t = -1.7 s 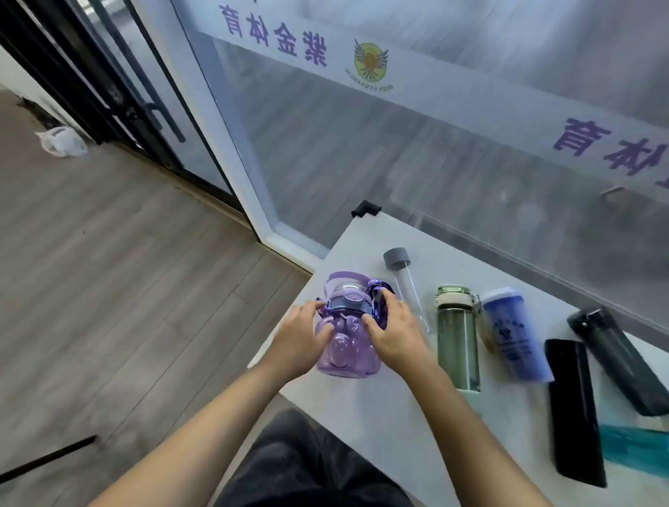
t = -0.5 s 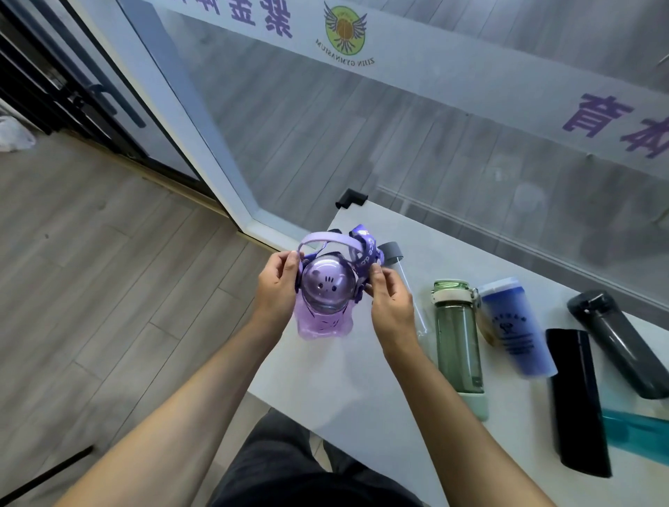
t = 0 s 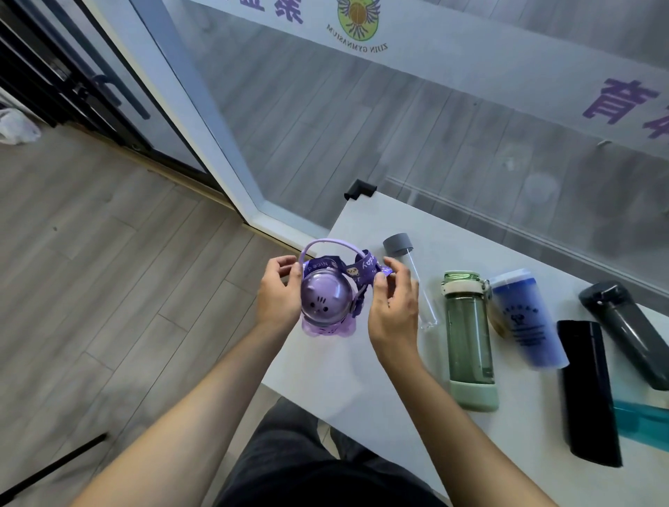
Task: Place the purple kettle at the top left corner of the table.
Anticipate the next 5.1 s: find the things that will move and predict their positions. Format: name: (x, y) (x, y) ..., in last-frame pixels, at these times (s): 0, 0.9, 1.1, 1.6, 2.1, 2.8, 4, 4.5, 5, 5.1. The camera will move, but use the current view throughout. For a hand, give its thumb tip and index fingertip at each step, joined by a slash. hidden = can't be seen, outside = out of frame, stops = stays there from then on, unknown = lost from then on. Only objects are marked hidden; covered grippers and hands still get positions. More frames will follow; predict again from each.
purple bear-shaped kettle: (329, 295) (346, 226) (360, 210) (381, 201) (386, 198) (392, 196) stops
clear bottle with gray cap: (416, 280) (416, 280) (416, 280) (416, 280) (416, 280) (420, 261) (461, 221) stops
left hand: (297, 263)/(299, 262) (324, 205)/(339, 202) (339, 190)/(360, 184) (363, 175)/(372, 174) (375, 178)/(376, 158) (383, 215)/(397, 179) (389, 215)/(400, 175) (402, 230)/(412, 198) (443, 294)/(460, 262) (451, 309)/(469, 277)
right hand: (381, 278)/(383, 264) (351, 222)/(383, 197) (367, 202)/(399, 183) (390, 190)/(421, 179) (405, 189)/(423, 184) (406, 246)/(425, 239) (448, 223)/(479, 204) (454, 237)/(493, 205) (511, 301)/(541, 276) (520, 322)/(550, 299)

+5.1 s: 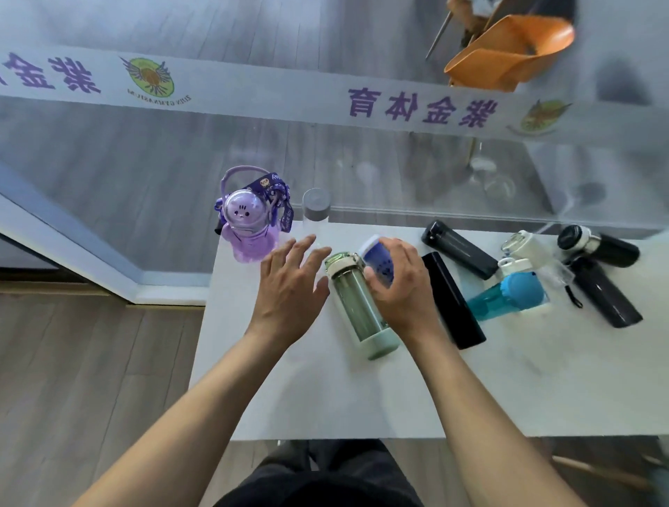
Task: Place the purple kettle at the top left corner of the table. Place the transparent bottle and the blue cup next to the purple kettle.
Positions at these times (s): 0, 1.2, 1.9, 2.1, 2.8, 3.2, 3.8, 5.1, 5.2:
blue cup with white lid: (380, 261) (386, 261) (380, 243) (371, 221) (370, 219) (370, 223) (368, 226) stops
left hand: (320, 280)/(323, 251) (370, 297)/(357, 263) (341, 214)/(326, 185) (332, 218)/(323, 183) (326, 222)/(326, 193) (322, 227)/(323, 195) (331, 226)/(327, 186) (457, 277)/(450, 252) (457, 271)/(448, 247)
right hand: (370, 268)/(382, 244) (376, 256)/(383, 235) (365, 240)/(377, 207) (363, 228)/(374, 198) (362, 232)/(379, 202) (361, 236)/(380, 205) (365, 242)/(390, 208) (490, 240)/(492, 219) (484, 240)/(483, 221)

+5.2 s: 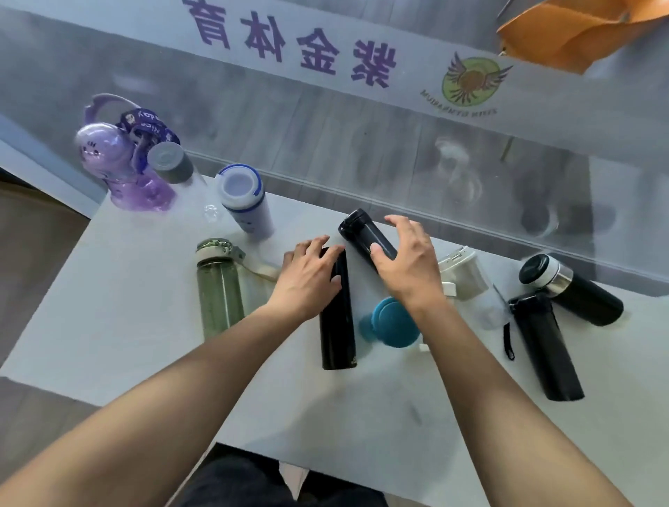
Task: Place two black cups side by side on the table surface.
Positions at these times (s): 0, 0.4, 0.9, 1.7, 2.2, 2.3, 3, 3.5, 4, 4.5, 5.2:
smoky gray bottle with black lid: (371, 240) (373, 246) (367, 245) (311, 213) stops
tall glossy black flask: (337, 309) (338, 311) (328, 310) (302, 296) (307, 296) (314, 292) (366, 248) (376, 231) stops
left hand: (336, 276)/(338, 244) (353, 288)/(335, 240) (338, 280)/(324, 249) (309, 320)/(293, 267) (312, 323)/(295, 261) (318, 321)/(304, 267) (304, 249)/(316, 199) (306, 251)/(319, 202) (310, 249)/(319, 203) (311, 250)/(320, 203) (359, 287)/(372, 251)
right hand: (375, 245)/(386, 221) (360, 240)/(375, 217) (345, 241)/(365, 211) (302, 227)/(319, 188) (322, 236)/(343, 201) (315, 261)/(327, 235) (365, 250)/(378, 214) (372, 226)/(389, 193) (372, 224)/(392, 194) (370, 224)/(394, 195) (453, 275)/(475, 249)

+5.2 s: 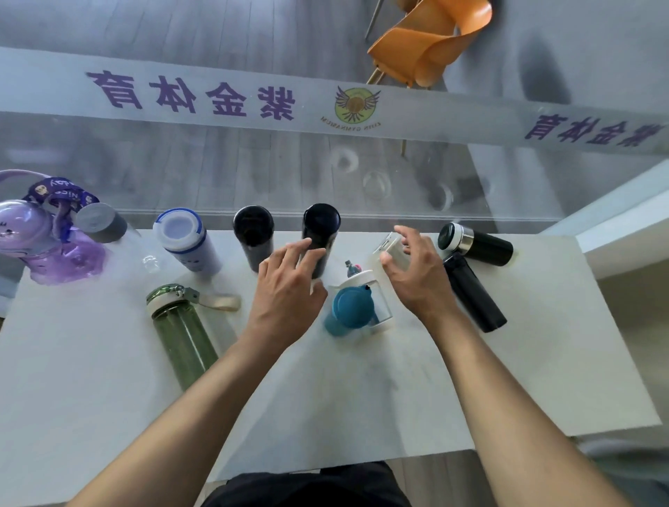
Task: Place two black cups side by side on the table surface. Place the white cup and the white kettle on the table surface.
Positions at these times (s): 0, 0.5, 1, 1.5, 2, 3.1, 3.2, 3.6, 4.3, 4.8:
clear cup with off-white lid and sleeve: (396, 253) (396, 253) (408, 258) (404, 263) (379, 245) stops
white kettle with loop lid: (366, 295) (366, 295) (363, 290) (375, 318) (375, 347) (377, 349) (379, 349) (415, 326) (422, 267) (421, 250)
left hand: (316, 285)/(318, 253) (399, 285)/(398, 262) (386, 293)/(378, 262) (392, 334)/(388, 292) (387, 365)/(391, 320) (386, 370)/(386, 322) (387, 371)/(386, 324) (422, 359)/(417, 305) (384, 246)/(386, 210) (334, 241)/(334, 204)
right hand: (385, 254)/(396, 230) (422, 276)/(422, 256) (407, 257)/(412, 231) (394, 265)/(401, 238) (378, 258)/(385, 224) (375, 267)/(387, 228) (384, 274)/(395, 237) (423, 324)/(421, 310) (429, 290)/(434, 252) (426, 266)/(435, 232)

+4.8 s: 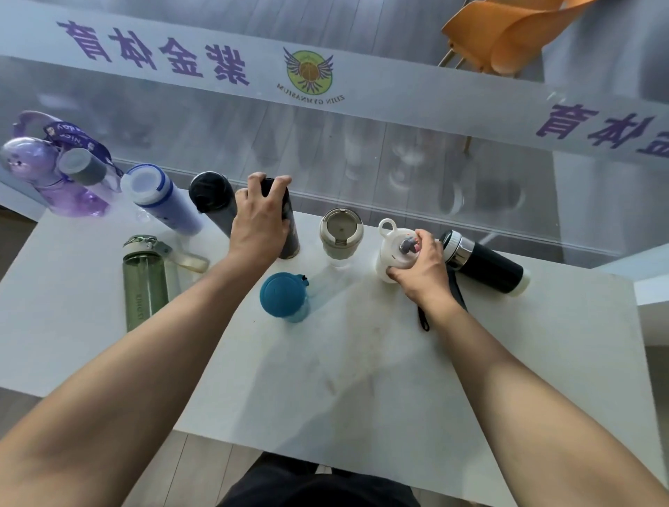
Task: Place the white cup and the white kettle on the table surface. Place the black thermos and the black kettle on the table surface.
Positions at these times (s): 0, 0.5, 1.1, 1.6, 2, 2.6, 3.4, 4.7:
black thermos with silver band: (484, 262) (484, 262) (484, 262) (484, 262) (483, 260) (469, 264) (472, 259) (474, 259)
black bottle with wrist strap: (452, 293) (452, 293) (452, 293) (452, 293) (456, 320) (450, 364) (449, 376) (456, 376)
teal bottle with blue lid: (285, 297) (285, 297) (285, 297) (285, 297) (285, 297) (285, 297) (285, 297) (311, 295)
left hand: (279, 221)/(286, 182) (286, 221)/(289, 176) (357, 268)/(367, 232) (436, 315)/(444, 286) (473, 303)/(464, 261) (468, 358)/(448, 310) (455, 357)/(431, 323) (326, 317)/(326, 283)
right hand: (390, 271)/(413, 235) (387, 269)/(424, 233) (438, 291)/(464, 262) (496, 297)/(511, 273) (493, 278)/(502, 250) (471, 289)/(481, 258) (460, 288)/(475, 259) (435, 347)/(460, 316)

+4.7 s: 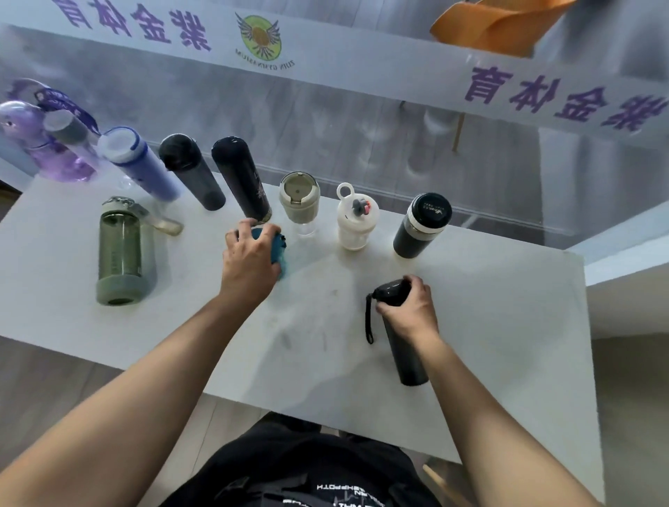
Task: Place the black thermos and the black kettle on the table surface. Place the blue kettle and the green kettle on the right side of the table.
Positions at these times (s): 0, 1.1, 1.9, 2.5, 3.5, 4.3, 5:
black bottle with wrist strap: (402, 332) (471, 236) (468, 241) stops
teal bottle with blue lid: (268, 249) (420, 269) (419, 269) (495, 275) (577, 252) (510, 270) hidden
left hand: (276, 265)/(278, 234) (414, 287)/(426, 256) (356, 231)/(374, 206) (366, 236)/(375, 205) (393, 256)/(398, 231) (206, 314)/(208, 290) (107, 294)/(94, 269)
right hand: (380, 301)/(409, 276) (476, 242)/(509, 214) (396, 286)/(424, 237) (471, 288)/(500, 255) (536, 248)/(578, 224) (266, 305)/(270, 271) (138, 274)/(139, 245)

